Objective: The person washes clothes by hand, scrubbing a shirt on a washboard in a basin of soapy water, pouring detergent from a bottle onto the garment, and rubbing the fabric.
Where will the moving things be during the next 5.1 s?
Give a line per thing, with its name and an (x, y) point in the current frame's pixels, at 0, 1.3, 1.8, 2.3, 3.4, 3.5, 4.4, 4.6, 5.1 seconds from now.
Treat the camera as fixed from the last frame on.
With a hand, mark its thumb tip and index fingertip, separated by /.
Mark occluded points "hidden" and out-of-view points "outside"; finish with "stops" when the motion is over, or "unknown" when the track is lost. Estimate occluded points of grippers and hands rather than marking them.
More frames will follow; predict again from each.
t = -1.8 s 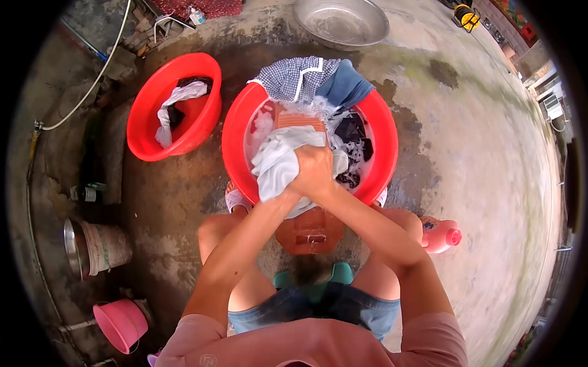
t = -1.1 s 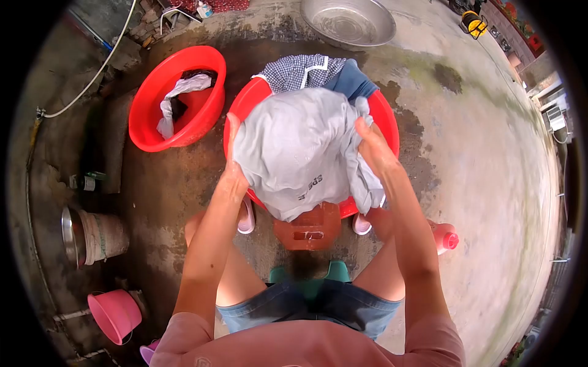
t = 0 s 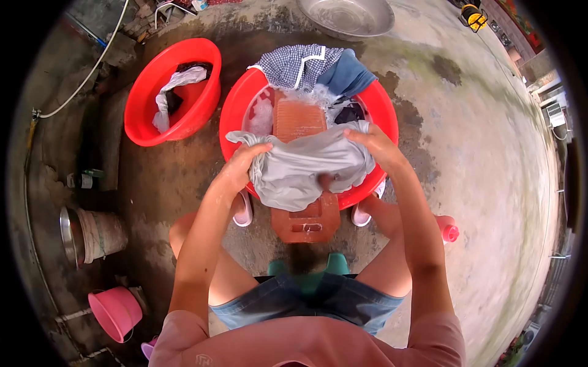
light grey shirt: (303, 167) (301, 158) (309, 154) (303, 162) (300, 174) (301, 175) (311, 178) (311, 176) (303, 173)
left hand: (257, 135)/(266, 136) (251, 142)/(264, 148) (289, 134)/(309, 130) (279, 131)/(291, 133) (292, 211)/(294, 196) (290, 215)/(294, 204) (324, 224)/(327, 210) (303, 219)/(305, 202) (306, 239)/(303, 219)
right hand: (360, 116)/(348, 120) (352, 130)/(354, 134) (285, 146)/(302, 147) (317, 128)/(323, 127) (310, 175)/(309, 157) (310, 176)/(308, 160) (336, 127)/(335, 114) (325, 195)/(320, 181) (454, 253)/(459, 249)

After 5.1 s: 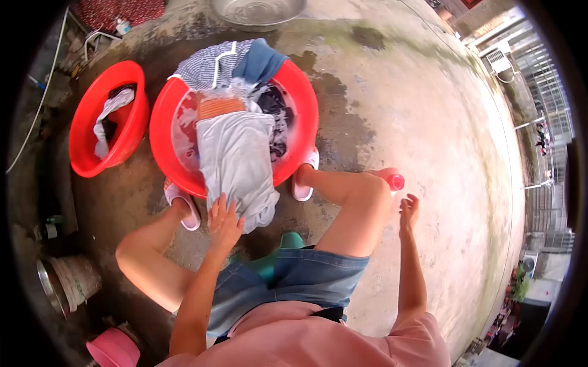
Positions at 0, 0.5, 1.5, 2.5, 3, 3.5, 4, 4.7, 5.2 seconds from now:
light grey shirt: (237, 165) (239, 167) (243, 156) (243, 156) (243, 156) (243, 156) (248, 177) (257, 180) (255, 177)
pink detergent bottle: (388, 180) (380, 157) (264, 160) (345, 130) (382, 205) (322, 200) stops
left hand: (243, 220)/(234, 201) (264, 223)/(256, 207) (214, 158)/(225, 153) (221, 152)/(226, 158) (215, 174)/(220, 182) (216, 168)/(219, 176) (248, 187)/(240, 190) (249, 204)/(241, 207) (246, 196)/(238, 200)
right hand: (403, 198)/(407, 193) (373, 164)/(375, 172) (281, 175)/(297, 155) (382, 140)/(382, 135) (362, 212)/(365, 208) (384, 207)/(381, 204) (224, 116)/(224, 111) (224, 133)/(228, 135) (213, 113)/(217, 107)

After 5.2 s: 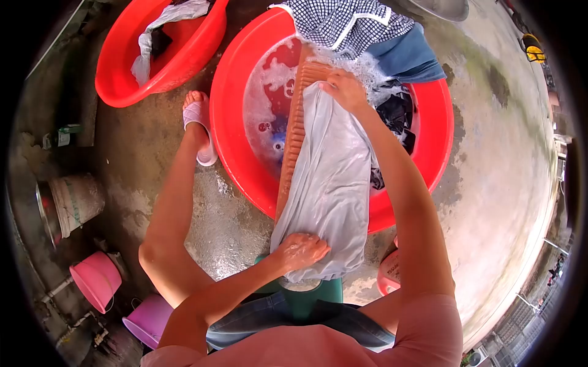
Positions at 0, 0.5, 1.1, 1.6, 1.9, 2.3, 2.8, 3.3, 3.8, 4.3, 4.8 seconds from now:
light grey shirt: (329, 183) (332, 213) (332, 212) (331, 210) (329, 203) (327, 197) (324, 188) (328, 172) (329, 180) (333, 164) (334, 152)
left hand: (327, 250)/(314, 250) (302, 234)/(290, 238) (305, 232)/(294, 238) (308, 232)/(297, 238) (310, 226)/(298, 232) (339, 186)/(321, 186) (334, 243)/(326, 241) (331, 241)/(319, 239) (312, 180)/(303, 176) (320, 196)/(325, 178) (309, 196)/(319, 184)
right hand: (325, 93)/(333, 87) (296, 173)/(306, 174) (299, 162)/(307, 165) (323, 161)/(329, 164) (305, 120)/(314, 126) (356, 151)/(363, 126) (345, 157)/(350, 156) (376, 93)/(382, 91) (343, 197)/(349, 166) (359, 135)/(362, 125) (336, 150)/(342, 144)

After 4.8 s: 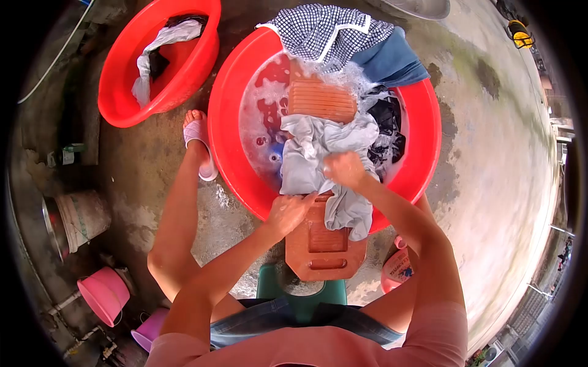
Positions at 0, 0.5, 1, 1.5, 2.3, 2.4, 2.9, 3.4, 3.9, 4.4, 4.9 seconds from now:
light grey shirt: (329, 161) (341, 166) (345, 161) (344, 159) (332, 156) (337, 154) (334, 145) (320, 176) (331, 277) hidden outside
orange-brown washboard: (323, 176) (323, 176) (323, 176) (323, 176) (323, 176) (323, 176) (323, 176) (323, 176) (323, 176) (323, 176) (295, 186)
left hand: (304, 202)/(313, 190) (322, 187)/(318, 184) (306, 200)/(317, 182) (305, 160)/(290, 153) (260, 164)/(252, 159) (262, 164)/(255, 159) (257, 151)/(273, 161) (310, 154)/(317, 155) (315, 254)/(303, 260) unknown
right hand: (328, 157)/(333, 151) (326, 137)/(320, 117) (321, 135)/(327, 137) (318, 185)/(321, 164) (401, 175)/(404, 156) (398, 189)/(396, 166) (325, 157)/(336, 132) (311, 163)/(318, 163) (356, 263)/(351, 218) unknown

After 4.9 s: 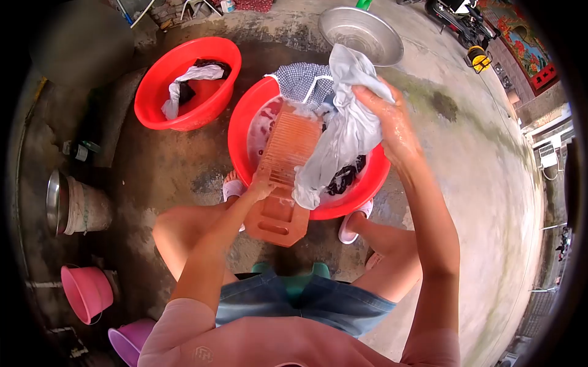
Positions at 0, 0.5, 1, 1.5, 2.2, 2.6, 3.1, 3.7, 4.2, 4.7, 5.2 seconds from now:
light grey shirt: (344, 127) (339, 104) (301, 181) (310, 166) (320, 176) (308, 173) (296, 147) (305, 150) (292, 192) (291, 190) (297, 172)
left hand: (275, 182)/(274, 172) (309, 173)/(298, 140) (302, 146)/(310, 141) (271, 135)/(275, 141) (252, 193)/(261, 176) (258, 146)/(259, 135) (286, 113)/(302, 117) (294, 122)/(308, 121) (261, 207)/(258, 203) (275, 175)/(269, 169) (284, 144)/(278, 135)
right hand: (354, 87)/(346, 77) (338, 63)/(326, 57) (328, 154)/(325, 154) (377, 157)/(371, 137) (384, 153)/(376, 151) (364, 176)/(364, 157) (288, 140)/(298, 114) (287, 136)/(297, 123) (327, 226)/(321, 217) (301, 197)/(305, 178) (335, 128)/(335, 125)

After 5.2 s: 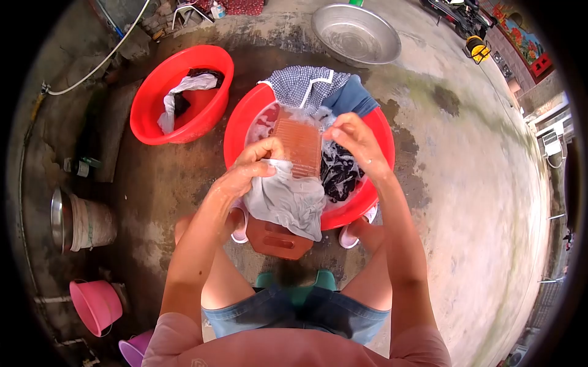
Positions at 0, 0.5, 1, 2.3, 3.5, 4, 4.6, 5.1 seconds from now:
light grey shirt: (287, 197) (310, 192) (320, 194) (297, 196) (310, 159) (310, 156) (316, 164) (306, 163)
orange-brown washboard: (288, 185) (288, 188) (308, 189) (304, 191) stops
left hand: (270, 169)/(264, 157) (271, 204)/(263, 191) (285, 226)/(289, 207) (300, 119)/(304, 130) (291, 113)/(302, 127) (278, 136)/(289, 133) (291, 170)/(287, 164) (279, 136)/(275, 149)
right hand: (328, 143)/(329, 139) (315, 179)/(314, 163) (323, 186)/(322, 179) (334, 164)/(332, 163) (323, 119)/(327, 129) (335, 131)/(332, 131) (335, 128)/(333, 130) (324, 133)/(327, 133)

